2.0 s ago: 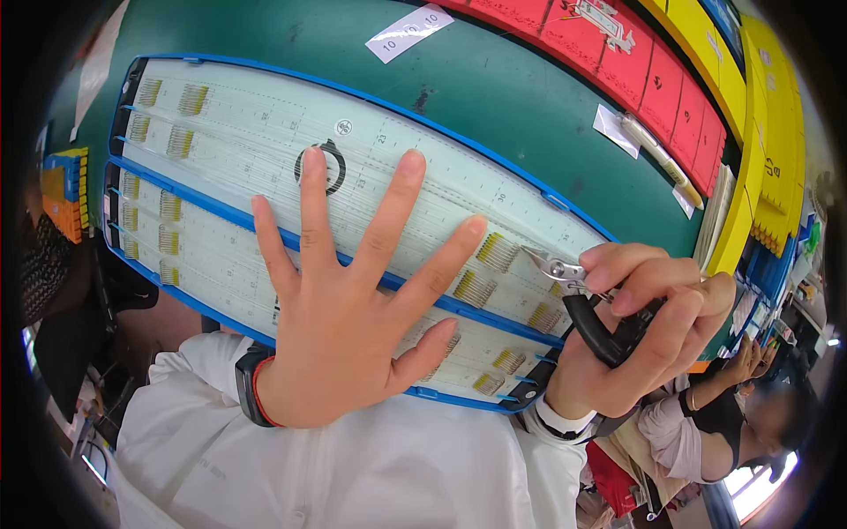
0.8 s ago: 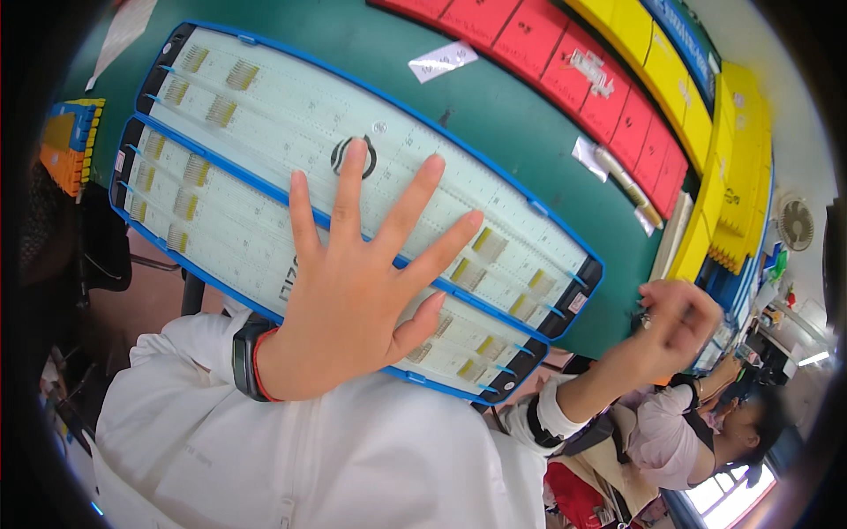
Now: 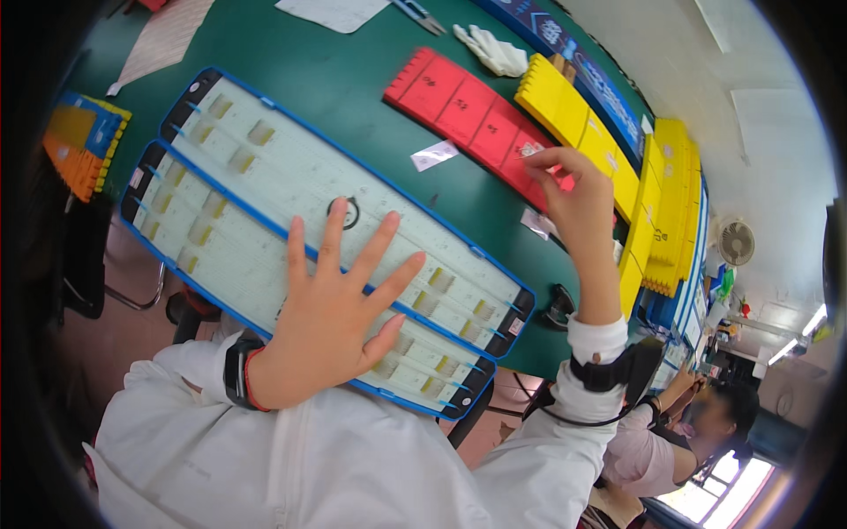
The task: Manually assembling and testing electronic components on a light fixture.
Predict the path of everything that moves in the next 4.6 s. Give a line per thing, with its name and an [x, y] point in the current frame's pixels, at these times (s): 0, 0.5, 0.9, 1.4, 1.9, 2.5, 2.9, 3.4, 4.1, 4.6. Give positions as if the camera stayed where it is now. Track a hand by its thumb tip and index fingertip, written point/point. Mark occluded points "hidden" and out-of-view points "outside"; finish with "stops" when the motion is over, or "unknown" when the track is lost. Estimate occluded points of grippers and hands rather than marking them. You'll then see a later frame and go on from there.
black-handled cutting pliers: [559, 307] [559, 307] [559, 307] [559, 307] [559, 307] [598, 328] [552, 340] [541, 331] stops
left hand: [379, 317]/[413, 260] [420, 349]/[422, 270] [407, 349]/[419, 270] [468, 385]/[471, 299] [484, 379]/[479, 304] [454, 352]/[473, 299] unknown
right hand: [542, 171]/[539, 162] [574, 196]/[580, 190] [535, 160]/[541, 158] [525, 295]/[523, 279] [511, 309]/[516, 299] [589, 344]/[631, 313] [604, 351]/[605, 326] [603, 333]/[582, 325] stops

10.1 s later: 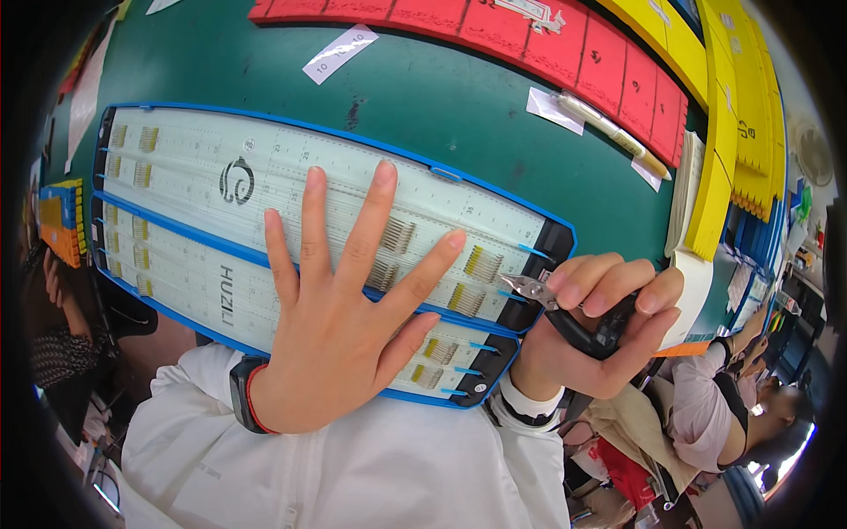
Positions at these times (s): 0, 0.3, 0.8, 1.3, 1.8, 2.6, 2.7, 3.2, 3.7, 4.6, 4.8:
black-handled cutting pliers: [570, 316] [567, 317] [615, 233] [615, 233] [615, 233] [615, 233] [615, 233] [615, 233] hidden hidden hidden
orange notched foam board: [683, 349] [683, 349] [683, 349] [658, 329] [754, 226] hidden hidden outside [511, 26] outside outside
right hand: [683, 316]/[652, 303] [686, 324]/[648, 305] [572, 247]/[653, 215] [685, 354]/[679, 340] [776, 350]/[774, 308] [769, 136]/[733, 91] [768, 129]/[731, 84] [614, 80]/[584, 60] [626, 121]/[588, 88] unknown

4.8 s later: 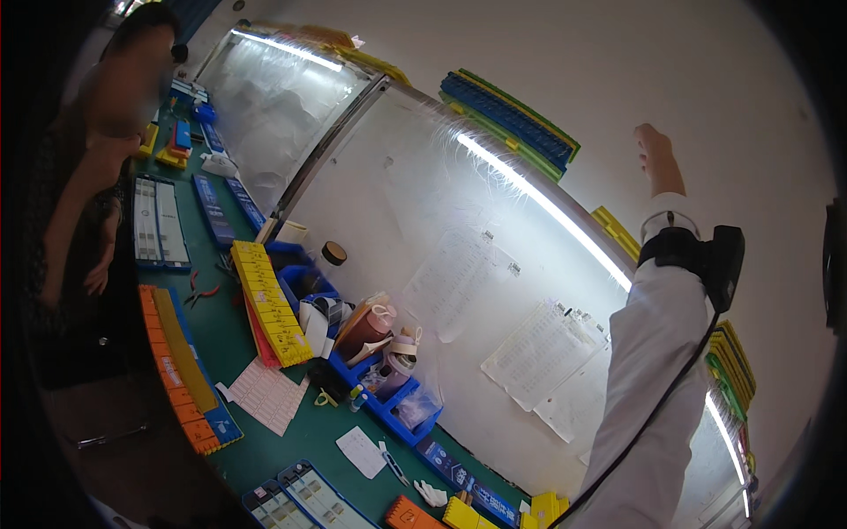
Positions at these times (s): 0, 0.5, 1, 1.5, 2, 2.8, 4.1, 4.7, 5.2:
green notched foam board: [521, 103] [521, 99] [520, 100] [593, 68] [710, 88] [787, 178] [745, 226] [753, 235] [771, 259]
right hand: [637, 126]/[648, 133] [579, 129]/[610, 144] [574, 132]/[589, 134] [649, 121]/[655, 118] [729, 169]/[730, 169] [769, 249]/[766, 247] [752, 290]/[752, 286] [755, 295]/[753, 293] [760, 335]/[758, 332]

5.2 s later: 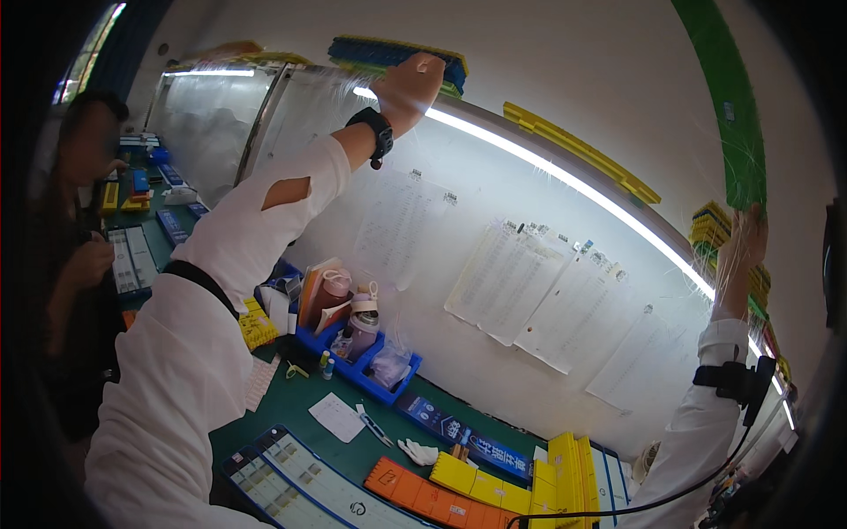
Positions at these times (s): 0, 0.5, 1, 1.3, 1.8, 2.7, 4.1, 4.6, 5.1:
green notched foam board: [731, 99] [584, 379] outside outside outside hidden outside outside outside
left hand: [439, 66]/[439, 68] [201, 417]/[344, 329] outside/[275, 472] outside/[306, 487] outside/[309, 494] outside outside outside outside
right hand: [756, 212]/[753, 210] [728, 473]/[743, 451] outside unknown

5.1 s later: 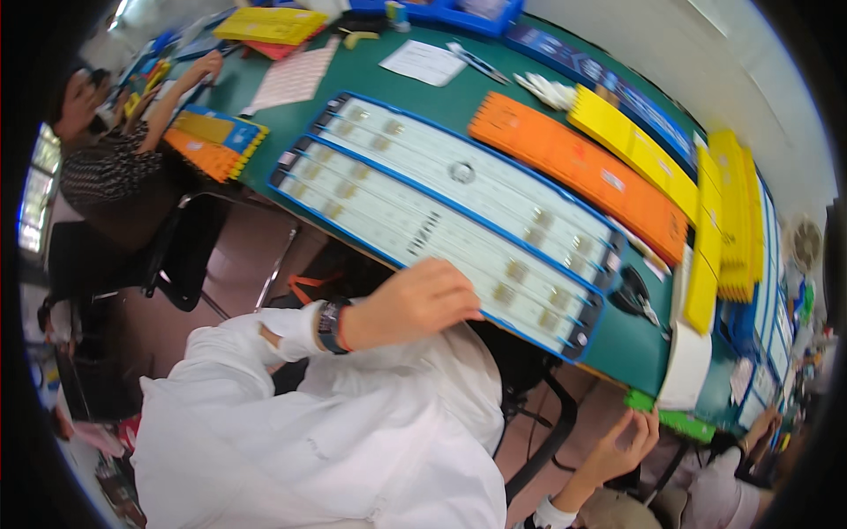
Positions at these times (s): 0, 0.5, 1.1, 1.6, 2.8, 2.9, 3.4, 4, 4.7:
left hand: [471, 319]/[470, 305] [468, 369]/[482, 352] [428, 376]/[436, 392] [364, 171]/[377, 188] [334, 139]/[326, 125] [335, 139]/[326, 125] [338, 149]/[329, 125] [354, 157]/[344, 120] [353, 151]/[353, 131]
right hand: [631, 413]/[636, 414] [635, 418]/[636, 416] [776, 439]/[774, 430] [664, 211]/[664, 208] [410, 103]/[414, 102] [400, 110]/[404, 109] [367, 123]/[370, 122] [379, 124]/[384, 125] [581, 238]/[572, 224]

